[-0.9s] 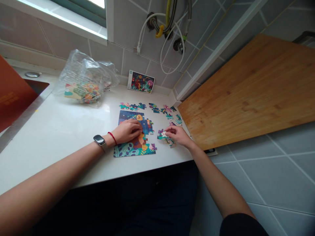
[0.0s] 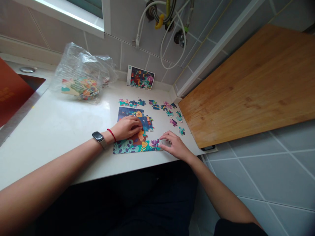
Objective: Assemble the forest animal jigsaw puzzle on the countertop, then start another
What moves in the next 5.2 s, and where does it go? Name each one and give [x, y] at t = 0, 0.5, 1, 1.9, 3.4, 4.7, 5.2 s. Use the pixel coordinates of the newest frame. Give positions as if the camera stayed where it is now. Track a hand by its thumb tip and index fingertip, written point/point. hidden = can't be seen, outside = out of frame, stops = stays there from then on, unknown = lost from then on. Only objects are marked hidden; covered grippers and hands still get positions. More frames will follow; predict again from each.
white rabbit-body puzzle piece: [168, 136] [168, 136] [168, 136] [171, 136] [168, 143] stops
left hand: [141, 127]/[141, 130] [142, 127]/[141, 130] [141, 127]/[142, 130] [149, 144]/[153, 143] [162, 155]/[166, 153] [162, 159]/[166, 156] [162, 159]/[165, 157]
right hand: [159, 146]/[158, 140] [157, 148]/[154, 143] [163, 148]/[159, 141] [174, 144]/[174, 136] [173, 137]/[170, 133] [178, 123]/[178, 117] [180, 121]/[181, 117]

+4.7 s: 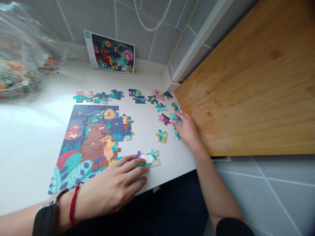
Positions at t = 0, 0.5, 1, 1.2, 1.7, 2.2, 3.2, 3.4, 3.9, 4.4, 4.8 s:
teal puzzle piece with small white rabbit: [175, 118] [179, 118] [146, 149] [145, 148] [149, 145] [151, 144] [153, 144] [148, 145] [146, 143] [153, 141] [157, 142]
left hand: [141, 188]/[148, 182] [139, 191]/[145, 185] [140, 208]/[143, 200] stops
right hand: [172, 121]/[173, 112] [175, 119]/[178, 113] [146, 145]/[144, 139] [146, 144]/[144, 140] [150, 140]/[147, 137] [152, 140]/[149, 136] [153, 146]/[149, 138] [149, 147]/[146, 138] [145, 144]/[143, 134] [152, 142]/[149, 134] [158, 143]/[155, 135]

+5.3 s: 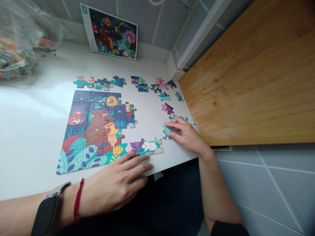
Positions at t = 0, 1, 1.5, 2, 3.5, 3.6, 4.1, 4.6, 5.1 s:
teal puzzle piece with small white rabbit: [166, 132] [167, 134] [155, 132] [153, 131] [157, 131] [159, 130] [163, 131] [164, 128] [167, 131]
right hand: [168, 133]/[162, 125] [169, 141]/[166, 131] [157, 138]/[154, 130] [156, 139]/[151, 136] [162, 129]/[158, 126] [164, 126]/[161, 124] [163, 125]/[160, 122] [167, 121]/[166, 121] [177, 115]/[175, 115]

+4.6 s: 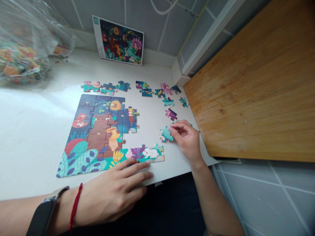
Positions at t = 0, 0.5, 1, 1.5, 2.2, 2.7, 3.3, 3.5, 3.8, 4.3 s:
teal puzzle piece with small white rabbit: [166, 134] [169, 138] [169, 138] [169, 138] [169, 138] [169, 138] [169, 138] [169, 138] [172, 132] [176, 124]
teal puzzle piece with purple stripe: [168, 102] [168, 102] [168, 102] [169, 103] [173, 105] [150, 143] [155, 141] stops
right hand: [169, 127]/[169, 127] [180, 122]/[178, 122] [169, 102]/[173, 96] [166, 105]/[169, 100] [167, 107]/[173, 104] [149, 141]/[147, 131] [154, 136]/[150, 131] [154, 136]/[151, 131] [166, 125]/[163, 123] [174, 128]/[177, 118]

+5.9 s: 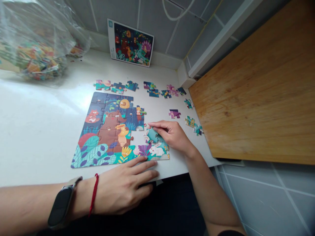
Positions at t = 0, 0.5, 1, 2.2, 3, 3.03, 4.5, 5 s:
left hand: [148, 196]/[153, 189] [147, 195]/[151, 190] [148, 194]/[151, 189] [145, 173]/[155, 160] [147, 175]/[157, 156] [147, 175]/[157, 156] [145, 202]/[155, 200] [153, 177]/[160, 179]
right hand: [153, 128]/[145, 126] [149, 138]/[145, 131] [149, 143]/[144, 136] [157, 138]/[150, 129] [157, 141]/[151, 136] [157, 142]/[151, 136] [173, 123]/[167, 135] [172, 141]/[169, 150]

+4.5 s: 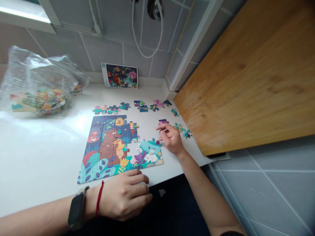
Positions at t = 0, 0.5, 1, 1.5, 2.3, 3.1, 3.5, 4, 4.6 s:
dark green leafy puzzle piece: [175, 113] [175, 113] [175, 113] [173, 111] [143, 134] [134, 146] stops
left hand: [144, 205]/[152, 201] [147, 180]/[154, 181] [178, 120]/[175, 110] [177, 112]/[174, 107] [141, 140]/[145, 132] [129, 156]/[134, 152] [128, 164]/[135, 151] [129, 171]/[140, 152] [128, 178]/[136, 151]
right hand: [160, 131]/[157, 143] [160, 146]/[161, 156] [161, 150]/[165, 159] [161, 148]/[167, 158] [163, 152]/[166, 160] [162, 153]/[165, 161] [155, 170]/[150, 157] [155, 170]/[148, 158] [158, 158]/[153, 147]

